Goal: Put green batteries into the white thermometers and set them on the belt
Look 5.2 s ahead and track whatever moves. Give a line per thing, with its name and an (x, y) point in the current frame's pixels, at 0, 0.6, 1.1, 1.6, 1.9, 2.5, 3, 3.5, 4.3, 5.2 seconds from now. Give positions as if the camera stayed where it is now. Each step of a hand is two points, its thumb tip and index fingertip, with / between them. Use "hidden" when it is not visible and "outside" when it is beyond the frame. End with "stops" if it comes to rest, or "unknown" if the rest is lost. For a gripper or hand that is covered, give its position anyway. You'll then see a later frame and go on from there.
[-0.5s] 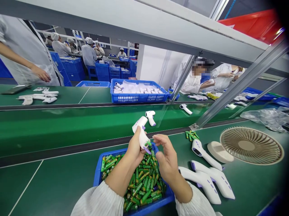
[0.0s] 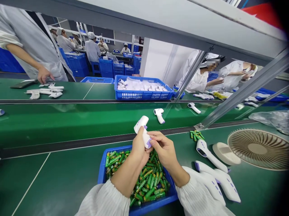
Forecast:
white and purple thermometer: (143, 130) (140, 121) (201, 114) stops
white and purple thermometer: (208, 183) hidden hidden (196, 172) (175, 132) (146, 125) (144, 125) (139, 128) (141, 126) (140, 130)
green battery: hidden hidden hidden hidden hidden (155, 146) (149, 149) hidden hidden hidden
left hand: (143, 127)/(147, 133) (144, 125)/(141, 122) (144, 125)/(144, 127) (150, 125)/(148, 128) (156, 126)/(162, 132) (144, 122)/(146, 125) (142, 121)/(146, 126) (135, 122)/(142, 128) (142, 121)/(146, 129) (141, 126)/(146, 133)
right hand: (151, 140)/(150, 139) (144, 118)/(144, 120) (144, 119)/(144, 117) (197, 181)/(187, 167) (175, 156)/(164, 146) (158, 150)/(154, 151) (150, 146)/(152, 149) (152, 161)/(153, 161) (153, 142)/(156, 141) (148, 137)/(146, 137)

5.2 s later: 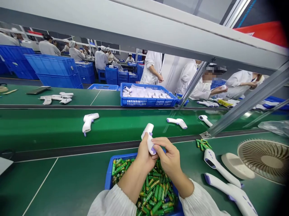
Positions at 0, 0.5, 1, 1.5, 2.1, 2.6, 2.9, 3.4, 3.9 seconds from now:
white and purple thermometer: (149, 137) (150, 139) (147, 139) (152, 120) stops
white and purple thermometer: (89, 121) (89, 121) (89, 121) (111, 117) (126, 115) (147, 123) (146, 122) (140, 128) (144, 129)
green battery: hidden hidden hidden hidden (150, 149) (153, 143) (151, 144) hidden hidden
right hand: (156, 145)/(153, 144) (156, 147)/(154, 146) (155, 147)/(152, 145) (144, 163)/(142, 163) (151, 151)/(148, 146) (155, 146)/(153, 145) (153, 145)/(152, 145) (150, 165)/(150, 164) (162, 148)/(155, 138)

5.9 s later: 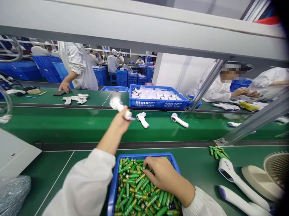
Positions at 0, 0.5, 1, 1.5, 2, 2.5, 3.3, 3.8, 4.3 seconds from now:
white and purple thermometer: (120, 107) (163, 126) (156, 131) (146, 129) (155, 132) (151, 131) (157, 122) stops
white and purple thermometer: (242, 203) (242, 203) (242, 203) (242, 203) (242, 203) (242, 203) (233, 184) (157, 121) (161, 130)
left hand: (126, 108)/(127, 110) (157, 125)/(160, 130) (151, 126)/(159, 133) (146, 122)/(151, 129) (155, 126)/(160, 134) (154, 128)/(155, 136) (172, 135)/(168, 140) (164, 127)/(162, 127) (156, 126)/(164, 132)
right hand: (146, 170)/(146, 168) (166, 147)/(166, 144) (177, 142)/(172, 144) (165, 151)/(163, 149) (167, 145)/(166, 134) (159, 141)/(155, 140) (229, 188)/(220, 172) (172, 169)/(169, 169) (174, 156)/(167, 145)

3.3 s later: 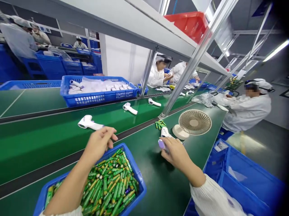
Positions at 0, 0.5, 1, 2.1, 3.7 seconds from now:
white and purple thermometer: (165, 144) (89, 118) (100, 127) (100, 128) hidden
left hand: (115, 128)/(116, 133) (103, 122)/(107, 122) (98, 124)/(110, 127) (98, 124)/(110, 128) unknown
right hand: (164, 148)/(159, 139) (119, 161)/(117, 163) (118, 149)/(108, 142) (104, 158)/(108, 147) (174, 140)/(171, 137)

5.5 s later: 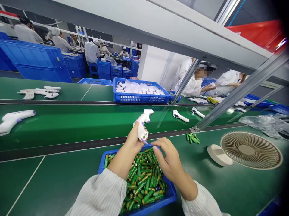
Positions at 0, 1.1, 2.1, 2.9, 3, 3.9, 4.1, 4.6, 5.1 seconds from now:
white and purple thermometer: (141, 130) (144, 128) (137, 125) (125, 118) stops
white and purple thermometer: (14, 120) (14, 120) (14, 120) (72, 111) (77, 112) (151, 127) (149, 130) (136, 127) (137, 127)
right hand: (152, 150)/(148, 146) (143, 152)/(146, 132) (147, 140)/(143, 135) (130, 164)/(129, 161) (130, 164)/(129, 163) (157, 144)/(155, 140) (153, 145)/(151, 142) (141, 169)/(140, 171) (142, 161)/(141, 159)

